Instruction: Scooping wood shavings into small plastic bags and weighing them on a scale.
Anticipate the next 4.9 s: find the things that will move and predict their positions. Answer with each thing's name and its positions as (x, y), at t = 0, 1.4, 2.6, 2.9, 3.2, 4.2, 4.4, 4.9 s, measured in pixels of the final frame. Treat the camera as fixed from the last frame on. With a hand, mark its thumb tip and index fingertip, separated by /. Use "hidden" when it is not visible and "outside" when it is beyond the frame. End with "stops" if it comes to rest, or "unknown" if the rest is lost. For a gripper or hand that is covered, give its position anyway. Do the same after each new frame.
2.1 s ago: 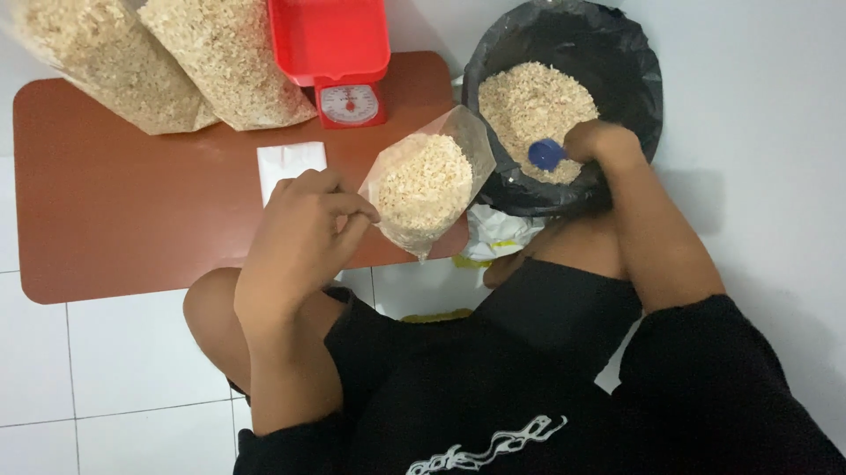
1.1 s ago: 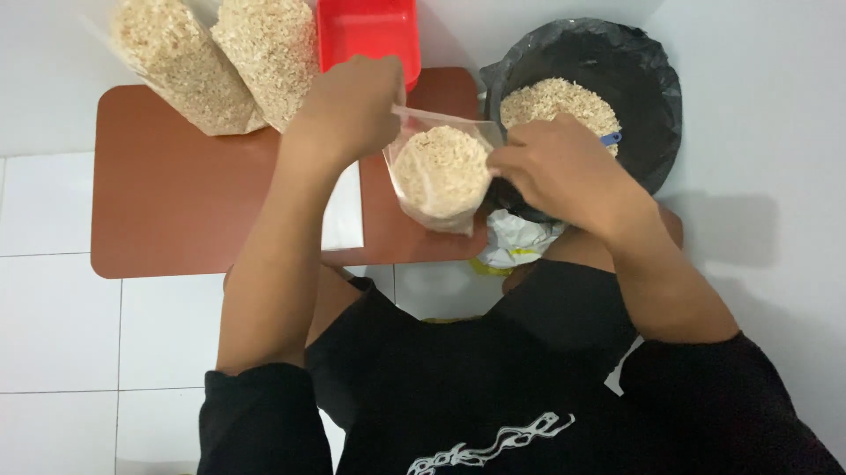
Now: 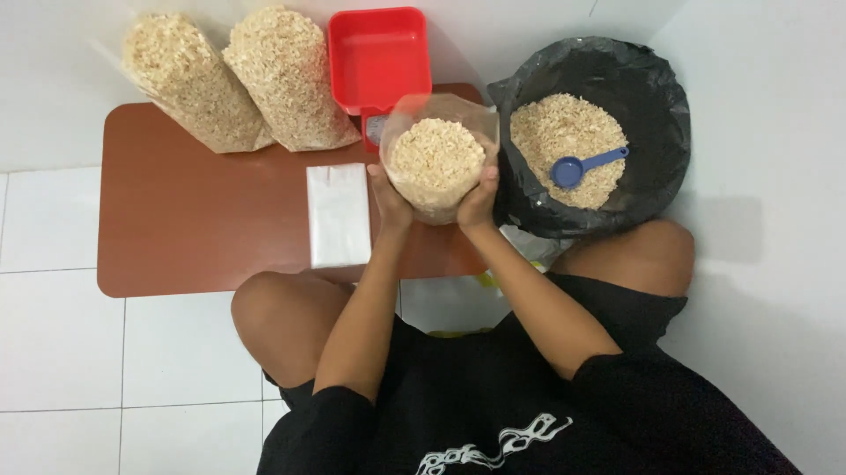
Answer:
open clear plastic bag of wood shavings: (438, 160) (433, 147) (425, 140) (428, 142) (421, 143) (439, 150) (437, 147) (434, 153)
blue plastic scoop: (576, 169) (576, 169) (576, 169) (576, 169) (576, 169) (576, 169) (561, 159) (553, 170)
left hand: (364, 164)/(407, 134) (357, 171)/(398, 135) (350, 159)/(390, 116) (358, 157)/(395, 128) (357, 159)/(387, 130) (401, 169)/(399, 170) (397, 169)/(401, 170) (390, 178)/(392, 183)
right hand: (499, 170)/(471, 130) (506, 154)/(471, 118) (499, 143)/(463, 117) (494, 137)/(460, 113) (476, 157)/(464, 120) (434, 249)/(459, 188) (571, 146)/(565, 143) (574, 163)/(570, 160)

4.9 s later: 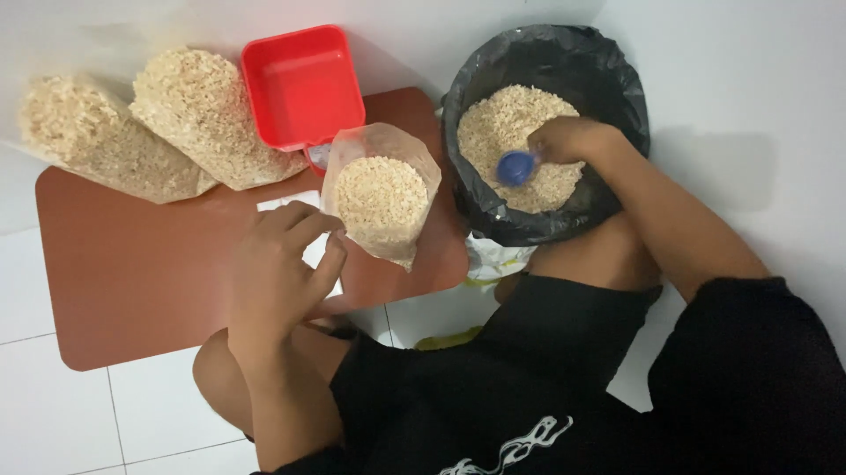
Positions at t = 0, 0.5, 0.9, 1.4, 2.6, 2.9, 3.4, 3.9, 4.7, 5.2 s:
open clear plastic bag of wood shavings: (381, 195) (384, 194) (384, 194) (385, 195) (377, 212) (373, 205) (381, 198) (381, 202) (379, 203) (372, 213)
blue plastic scoop: (520, 166) (487, 152) (518, 145) (525, 149) (399, 158) (527, 108) (513, 129) (520, 152) (528, 140) (446, 145)
left hand: (337, 232)/(341, 235) (343, 231)/(345, 234) (341, 231)/(345, 236) (343, 234)/(345, 239) (338, 255)/(343, 243) (337, 254)/(336, 241) (338, 239)/(343, 241) (339, 241)/(343, 245) (340, 244)/(343, 247) (336, 257)/(341, 247)
right hand: (540, 157)/(536, 153) (500, 166)/(492, 156) (540, 143)/(531, 153) (548, 146)/(546, 155) (442, 162)/(443, 158) (558, 112)/(552, 124) (531, 140)/(532, 134) (537, 151)/(532, 161) (553, 136)/(543, 145) (485, 133)/(482, 147)

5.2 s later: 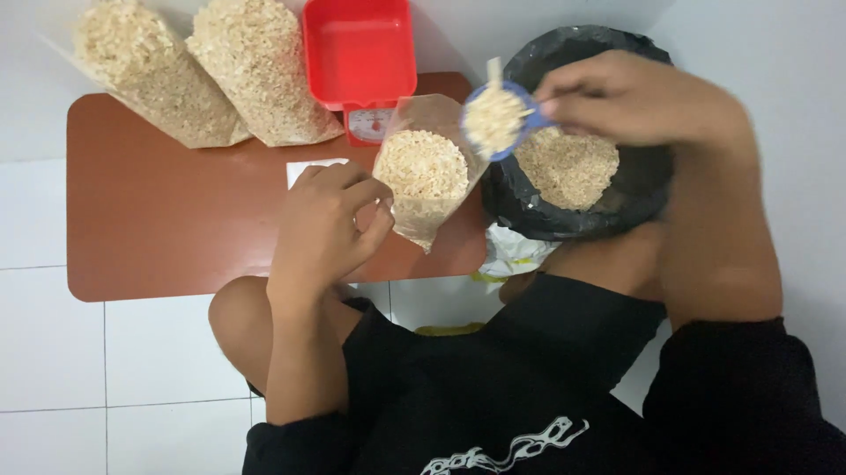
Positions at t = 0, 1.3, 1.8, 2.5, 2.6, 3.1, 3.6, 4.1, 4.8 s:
blue plastic scoop: (506, 117) (539, 107) (544, 160) (555, 150) (556, 153) (564, 141) (467, 130) (418, 132) (572, 100)
right hand: (547, 111)/(539, 126) (585, 110)/(575, 106) (568, 156)/(568, 159) (579, 150)/(570, 160) (579, 152)/(573, 161) (592, 138)/(579, 148) (510, 121)/(512, 135) (455, 138)/(457, 129) (612, 105)/(604, 101)

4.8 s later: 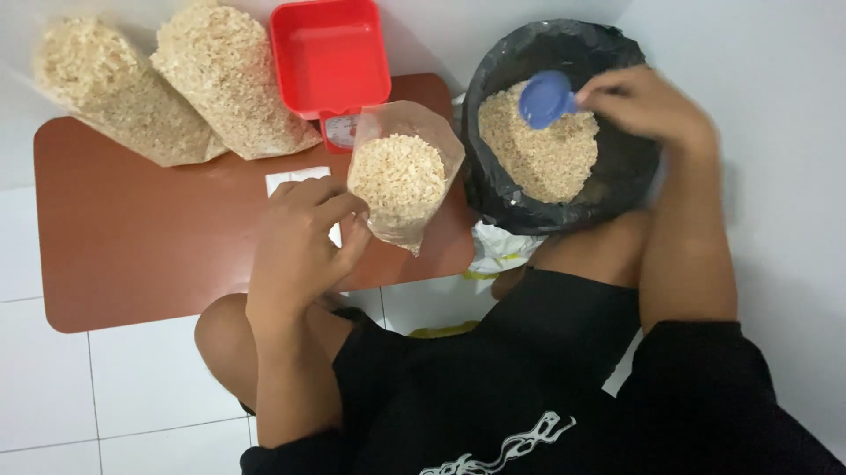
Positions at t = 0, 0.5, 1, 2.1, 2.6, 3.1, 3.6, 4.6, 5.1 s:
open clear plastic bag of wood shavings: (402, 175) (404, 173) (403, 170) (400, 173) (389, 182) (380, 184) (380, 184) (382, 185) (393, 176)
blue plastic scoop: (550, 99) (528, 142) (529, 154) (548, 108) (391, 135) (390, 146) (383, 143) (442, 129) (514, 178)
right hand: (589, 102)/(582, 98) (546, 148)/(549, 146) (550, 154)/(542, 164) (583, 104)/(577, 120) (425, 135)/(434, 133) (431, 146)/(430, 124) (419, 142)/(424, 127) (490, 126)/(491, 114) (541, 173)/(538, 177)

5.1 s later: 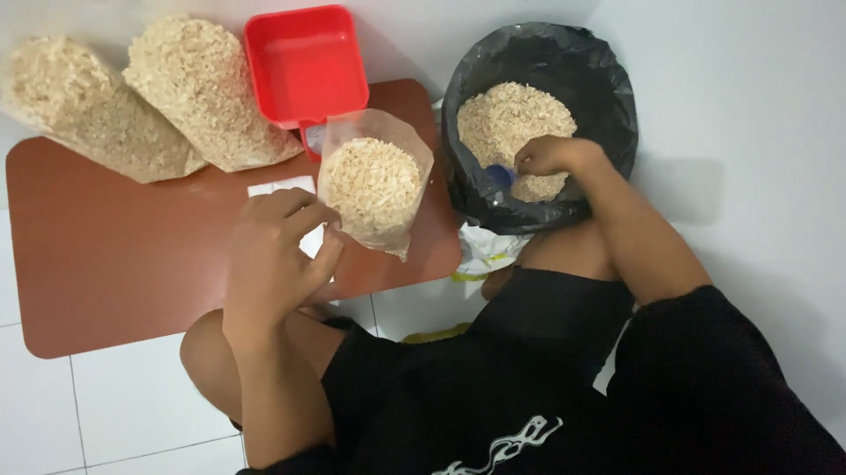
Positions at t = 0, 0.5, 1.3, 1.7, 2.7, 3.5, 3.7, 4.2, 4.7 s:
open clear plastic bag of wood shavings: (374, 182) (373, 179) (369, 185) (367, 188) (369, 183) (359, 155) (356, 157) (372, 159) (377, 154)
blue plastic scoop: (500, 177) (499, 170) (527, 134) (407, 132) (515, 184) stops
left hand: (337, 233)/(334, 222) (332, 222)/(335, 230) (332, 226)/(335, 230) (332, 232)/(332, 222) (332, 222)/(330, 224) (267, 134)/(259, 146) (301, 141)/(282, 185) (302, 172)/(325, 142) (309, 182)/(342, 156)
right hand: (525, 171)/(523, 174) (523, 162)/(518, 168) (558, 128)/(551, 140) (459, 127)/(450, 124) (542, 129)/(546, 103) (424, 141)/(422, 142) (408, 141)/(409, 133) (438, 157)/(406, 119) (437, 145)/(409, 124)

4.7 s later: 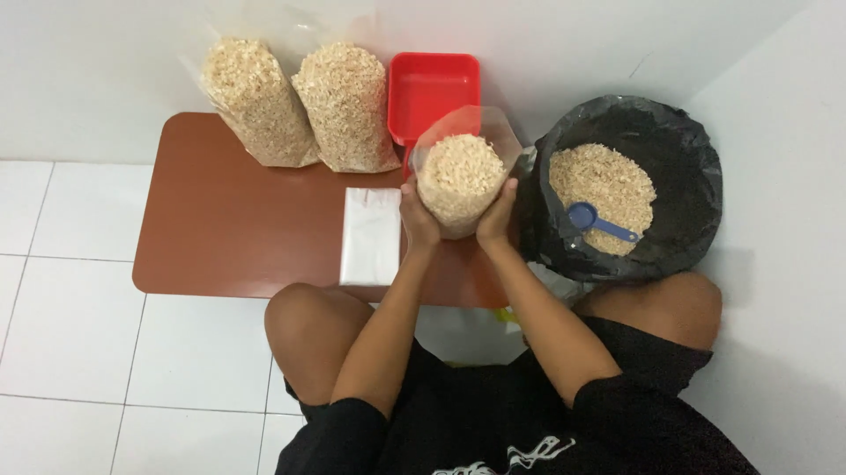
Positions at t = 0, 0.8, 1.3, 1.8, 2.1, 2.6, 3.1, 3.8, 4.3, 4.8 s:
open clear plastic bag of wood shavings: (461, 174) (465, 172) (457, 171) (459, 170) (462, 165) (459, 163) (456, 168) (440, 56) (430, 46) (431, 47)
left hand: (401, 183)/(431, 169) (397, 183)/(431, 159) (391, 182)/(425, 156) (393, 179)/(427, 155) (393, 178)/(427, 154) (397, 179)/(423, 154) (403, 191)/(421, 169) (370, 57)/(365, 25) outside/(391, 21) outside
right hand: (516, 178)/(492, 156) (525, 187)/(498, 155) (522, 181)/(492, 147) (526, 176)/(492, 145) (523, 179)/(494, 148) (524, 170)/(497, 144) (488, 196)/(489, 166) (493, 50)/(509, 3) (461, 66)/(486, 37) (477, 66)/(499, 20)

